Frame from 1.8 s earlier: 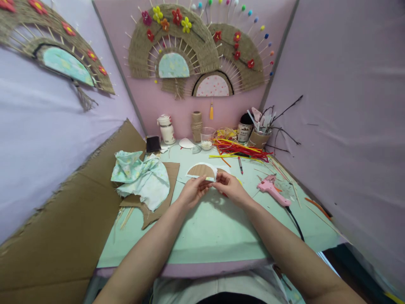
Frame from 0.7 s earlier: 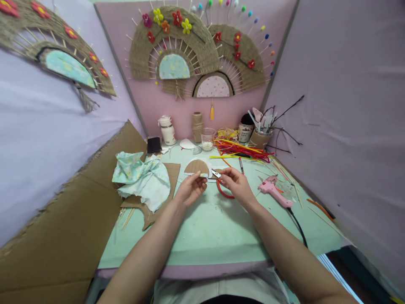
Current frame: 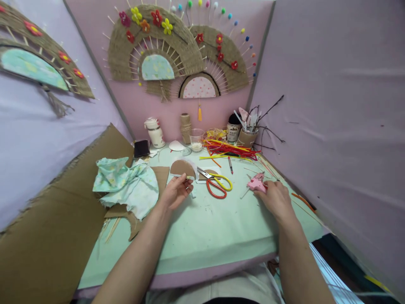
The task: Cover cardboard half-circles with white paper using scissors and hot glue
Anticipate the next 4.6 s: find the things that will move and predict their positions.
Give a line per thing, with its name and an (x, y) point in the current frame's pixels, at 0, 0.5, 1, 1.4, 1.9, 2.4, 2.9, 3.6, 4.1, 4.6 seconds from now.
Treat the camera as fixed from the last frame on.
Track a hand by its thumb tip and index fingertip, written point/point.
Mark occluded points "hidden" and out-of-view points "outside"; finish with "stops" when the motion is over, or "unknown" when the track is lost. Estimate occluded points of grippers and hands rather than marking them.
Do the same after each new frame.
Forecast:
pink hot glue gun: (260, 185) (254, 180) (225, 194) (222, 193) (218, 192) (216, 193) (217, 193) (218, 192) stops
left hand: (187, 173)/(185, 176) (186, 173)/(184, 175) (187, 174)/(183, 178) (187, 174)/(184, 177) (191, 175)/(188, 178) (192, 175)/(189, 180) (192, 175)/(190, 180) (193, 177)/(190, 181) stops
right hand: (256, 189)/(264, 184) (253, 183)/(250, 181) (229, 199)/(220, 206) (225, 200)/(219, 206) (220, 200)/(219, 208) (219, 200)/(218, 208) (219, 200)/(220, 209) (221, 199)/(222, 210) stops

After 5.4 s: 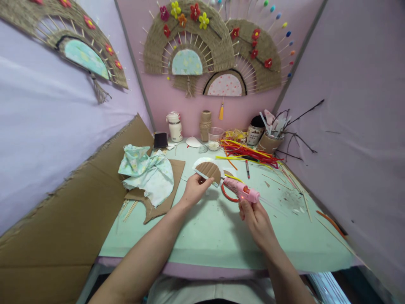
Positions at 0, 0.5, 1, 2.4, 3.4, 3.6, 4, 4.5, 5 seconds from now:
cardboard half-circle with white covering: (208, 171) (210, 173) (208, 171) (201, 167) (202, 171) stops
pink hot glue gun: (242, 191) (244, 190) (269, 182) (272, 193) stops
left hand: (213, 178)/(212, 179) (215, 180)/(214, 181) (214, 177)/(211, 178) (209, 171)/(208, 174) (212, 174)/(208, 172) (211, 173)/(209, 173) (215, 175)/(213, 175) stops
right hand: (243, 198)/(241, 208) (243, 198)/(235, 199) (263, 188)/(260, 187) (216, 170)/(215, 174) (216, 171)/(215, 175) (222, 168)/(215, 171) (220, 167)/(218, 176) (217, 172)/(216, 176) (220, 168)/(221, 182)

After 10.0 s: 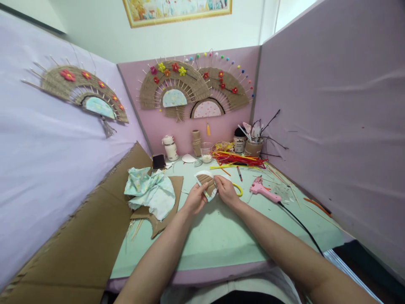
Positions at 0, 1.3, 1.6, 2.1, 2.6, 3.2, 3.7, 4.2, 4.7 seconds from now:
cardboard half-circle with white covering: (207, 183) (208, 184) (209, 185) (199, 181) (185, 180) (185, 176) (196, 180) (200, 182) (201, 183)
pink hot glue gun: (263, 191) (263, 191) (263, 191) (263, 191) (257, 186) (259, 184) (225, 177) (221, 184) (221, 185)
left hand: (210, 183)/(211, 178) (210, 182)/(207, 177) (211, 183)/(208, 177) (202, 180)/(198, 175) (186, 177)/(183, 176) (188, 175)/(183, 173) (199, 180)/(192, 175) (203, 183)/(200, 179) (205, 183)/(202, 178)
right hand: (214, 177)/(210, 180) (221, 172)/(209, 182) (215, 176)/(211, 183) (228, 174)/(226, 170) (257, 185)/(261, 181) (257, 186)/(261, 184) (226, 181)/(225, 190) (222, 189)/(218, 195) unknown

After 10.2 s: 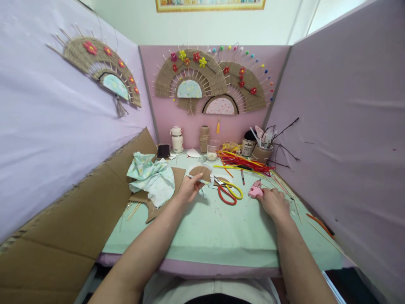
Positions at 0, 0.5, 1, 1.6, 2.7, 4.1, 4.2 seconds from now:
cardboard half-circle with white covering: (201, 174) (203, 174) (207, 178) (205, 181) (209, 183) (205, 182) (204, 182)
left hand: (204, 173)/(202, 170) (205, 174)/(204, 169) (210, 177)/(210, 172) (209, 179)/(209, 175) (213, 184)/(215, 178) (209, 179)/(209, 175) (209, 180)/(209, 175)
right hand: (258, 194)/(262, 193) (211, 182)/(208, 167) (208, 189)/(208, 167) (205, 194)/(210, 169) (214, 185)/(206, 174) (214, 186)/(209, 174) (214, 185)/(210, 173)

